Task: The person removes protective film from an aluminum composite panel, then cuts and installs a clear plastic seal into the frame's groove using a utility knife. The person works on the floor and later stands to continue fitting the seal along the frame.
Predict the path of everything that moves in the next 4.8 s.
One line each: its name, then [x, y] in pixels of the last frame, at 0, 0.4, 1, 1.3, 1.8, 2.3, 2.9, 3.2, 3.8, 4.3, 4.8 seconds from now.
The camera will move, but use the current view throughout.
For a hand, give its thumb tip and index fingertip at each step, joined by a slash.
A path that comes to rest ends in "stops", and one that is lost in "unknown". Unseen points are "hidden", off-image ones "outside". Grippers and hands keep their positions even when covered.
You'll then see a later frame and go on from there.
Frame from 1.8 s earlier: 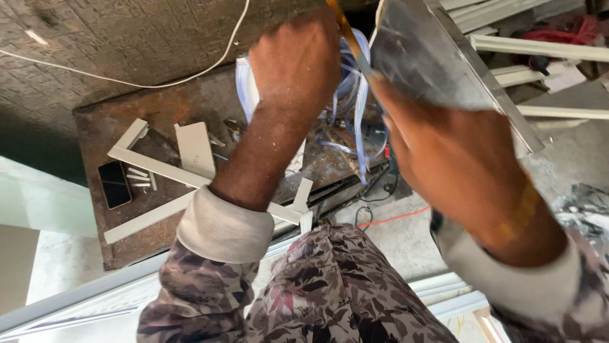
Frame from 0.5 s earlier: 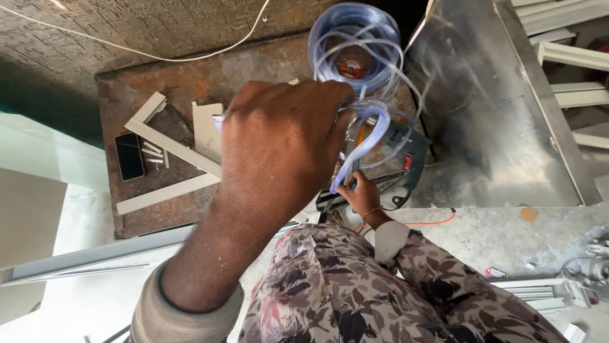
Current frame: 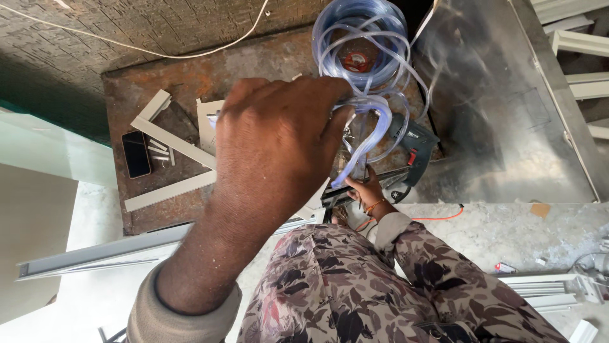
marble-patterned composite panel: [215, 122] [341, 116] [300, 180] [299, 186] [300, 183] [304, 177] [299, 150] [302, 155] [297, 178] [290, 170] [293, 167]
orange hacksaw blade with teal grip: [360, 162] [409, 118] [396, 96] [378, 123] [369, 136] [429, 17] [419, 66] [373, 83] [363, 99] [332, 66] [346, 47]
clear bluish plastic seal strip: [373, 133] [377, 135] [347, 128] [343, 143] [350, 141] [393, 139] [358, 108] [345, 117] [354, 138] [345, 140] [341, 145]
left hand: [347, 111]/[341, 98] [343, 96]/[334, 81] [335, 72]/[327, 71] [332, 70]/[327, 75] [336, 75]/[332, 68] [352, 74]/[342, 71] [342, 39]/[316, 30] [346, 32]/[320, 30] [336, 50]/[340, 44] [335, 41]/[328, 35] [331, 32]/[323, 22]
right hand: [346, 177]/[359, 161] [393, 157]/[412, 134] [425, 205]/[441, 155] [412, 237]/[417, 191] [398, 220]/[392, 163] [403, 81]/[408, 66] [423, 103]/[429, 65] [417, 168]/[415, 125] [384, 162]/[372, 106] [353, 139]/[347, 83] [370, 138]/[371, 88]

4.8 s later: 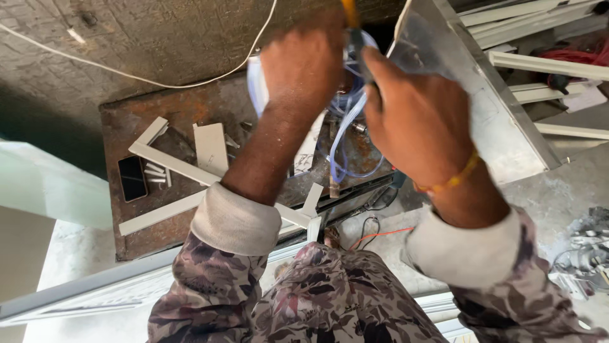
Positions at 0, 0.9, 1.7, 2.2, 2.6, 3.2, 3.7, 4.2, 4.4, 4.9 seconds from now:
marble-patterned composite panel: [306, 145] [310, 133] [320, 90] [274, 127] [183, 193] [284, 241] [297, 228] stops
orange hacksaw blade with teal grip: [354, 29] outside [332, 126] [288, 128] [268, 118] [309, 149] [307, 156] stops
clear bluish plastic seal strip: [346, 122] [358, 90] [333, 78] [294, 114] [262, 154] [276, 197] [284, 187] [287, 180] stops
left hand: [334, 32]/[329, 25] [338, 50]/[331, 26] [309, 35]/[313, 16] [264, 89]/[248, 71] [83, 226]/[37, 219] [150, 291]/[137, 275] [191, 268]/[186, 251] [199, 254]/[195, 249] [180, 248]/[177, 245] [197, 268]/[183, 252]
right hand: [375, 98]/[373, 58] [370, 56]/[370, 43] [322, 127]/[321, 122] [304, 159]/[303, 151] [293, 155]/[293, 149] [350, 172]/[348, 164] [345, 160]/[347, 161] [346, 158]/[348, 156] stops

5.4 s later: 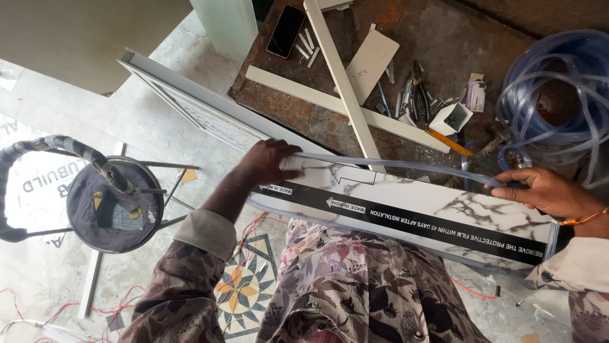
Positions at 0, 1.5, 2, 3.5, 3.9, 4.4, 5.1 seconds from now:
marble-patterned composite panel: [398, 210] [399, 208] [324, 193] [395, 222] [404, 221] [412, 217] [352, 224]
orange hacksaw blade with teal grip: [460, 150] [460, 140] [385, 132] [499, 119] [495, 144] [530, 157] [456, 155]
clear bluish plastic seal strip: [428, 167] [443, 165] [371, 159] [473, 186] [491, 196] [513, 213] [453, 199]
left hand: [298, 168]/[298, 150] [402, 190]/[394, 169] [348, 181]/[343, 163] [423, 206]/[427, 188] [451, 210]/[458, 193] [468, 216]/[499, 201] [428, 208]/[441, 194]
right hand: [494, 195]/[497, 188] [482, 192]/[485, 179] [398, 183]/[400, 169] [507, 179]/[511, 169] [518, 203]/[515, 186] [524, 226]/[532, 207] [456, 211]/[460, 193]

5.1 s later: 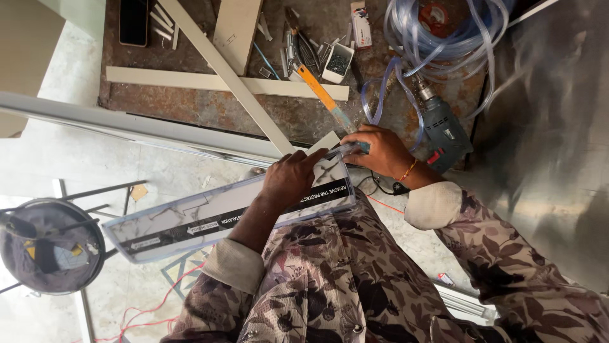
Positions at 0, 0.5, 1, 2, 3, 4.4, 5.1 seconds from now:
marble-patterned composite panel: [233, 212] [240, 203] [215, 210] [208, 193] [211, 192] [221, 181] [222, 177]
orange hacksaw blade with teal grip: [328, 103] [323, 104] [329, 95] [353, 162] [362, 175] [355, 154] [352, 155]
clear bluish plastic seal strip: [338, 152] [345, 157] [381, 106] [389, 148] [393, 154] stops
left hand: [313, 170]/[324, 150] [333, 163]/[331, 158] [336, 156]/[331, 154] [352, 167]/[347, 166] [355, 171]/[348, 169] [362, 169]/[363, 164] [359, 171]/[355, 168]
right hand: [345, 163]/[346, 143] [343, 172]/[346, 149] [353, 150]/[349, 130] [377, 191]/[368, 174] [395, 208]/[379, 183] [386, 201]/[376, 177] [384, 193]/[371, 174]

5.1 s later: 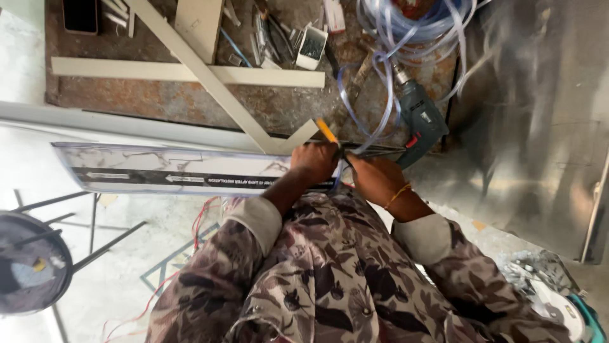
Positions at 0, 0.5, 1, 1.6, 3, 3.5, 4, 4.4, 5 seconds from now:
marble-patterned composite panel: [195, 171] [199, 173] [200, 175] [211, 171] [209, 184] [206, 182] [206, 184] [204, 181] [207, 177]
orange hacksaw blade with teal grip: [331, 138] [345, 157] [337, 150] [357, 154] [345, 76] stops
clear bluish plastic seal strip: [371, 138] [367, 133] [365, 134] [359, 128] [334, 154] [337, 140] [333, 133] [379, 68] [357, 108]
left hand: [339, 157]/[335, 154] [338, 155]/[332, 154] [336, 158]/[329, 156] [342, 159]/[337, 153] [323, 161]/[323, 152] [325, 155]/[322, 150] [323, 153]/[321, 145] [322, 156]/[317, 147] [314, 173]/[322, 141]
right hand: [366, 176]/[352, 158] [370, 181]/[355, 165] [367, 180]/[354, 165] [383, 165]/[365, 156] [334, 161]/[330, 151] [345, 138]/[340, 133] [346, 122]/[346, 123] [391, 95]/[389, 82] [316, 176]/[316, 168]

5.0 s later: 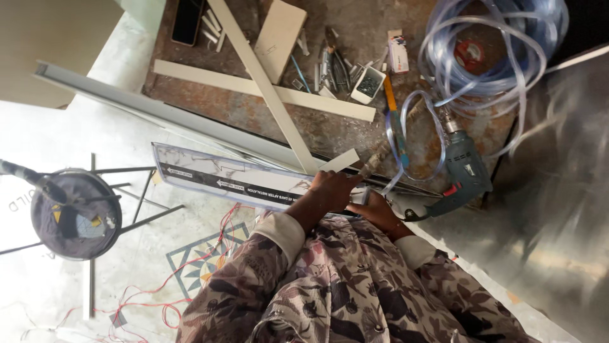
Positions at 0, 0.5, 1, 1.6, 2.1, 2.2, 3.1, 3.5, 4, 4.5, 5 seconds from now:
marble-patterned composite panel: [252, 183] [255, 192] [224, 178] [153, 69] [136, 134] [159, 130] [389, 131] [439, 183] [506, 134] [298, 35] [239, 51]
white U-shaped frame piece: [262, 81] [262, 81] [262, 81] [262, 81] [262, 81] [262, 81] [259, 76] [259, 82] [227, 118] [228, 104] [231, 103]
left hand: [347, 202]/[362, 174] [271, 195]/[270, 170] [249, 179]/[247, 160] [139, 125]/[138, 114] [143, 150]/[165, 133] [160, 151]/[183, 135] [275, 137]/[286, 114] [290, 121]/[295, 118] [283, 135]/[286, 132] [292, 127]/[298, 121] [297, 126]/[305, 121]
right hand: [349, 205]/[350, 197] [339, 201]/[341, 195] [331, 182]/[334, 168] [342, 140]/[358, 117] [234, 185]/[227, 141] [227, 194]/[218, 148] [387, 203]/[398, 185] [417, 239]/[432, 228] [467, 220]/[477, 201] [314, 60]/[329, 9] [266, 65]/[270, 37]

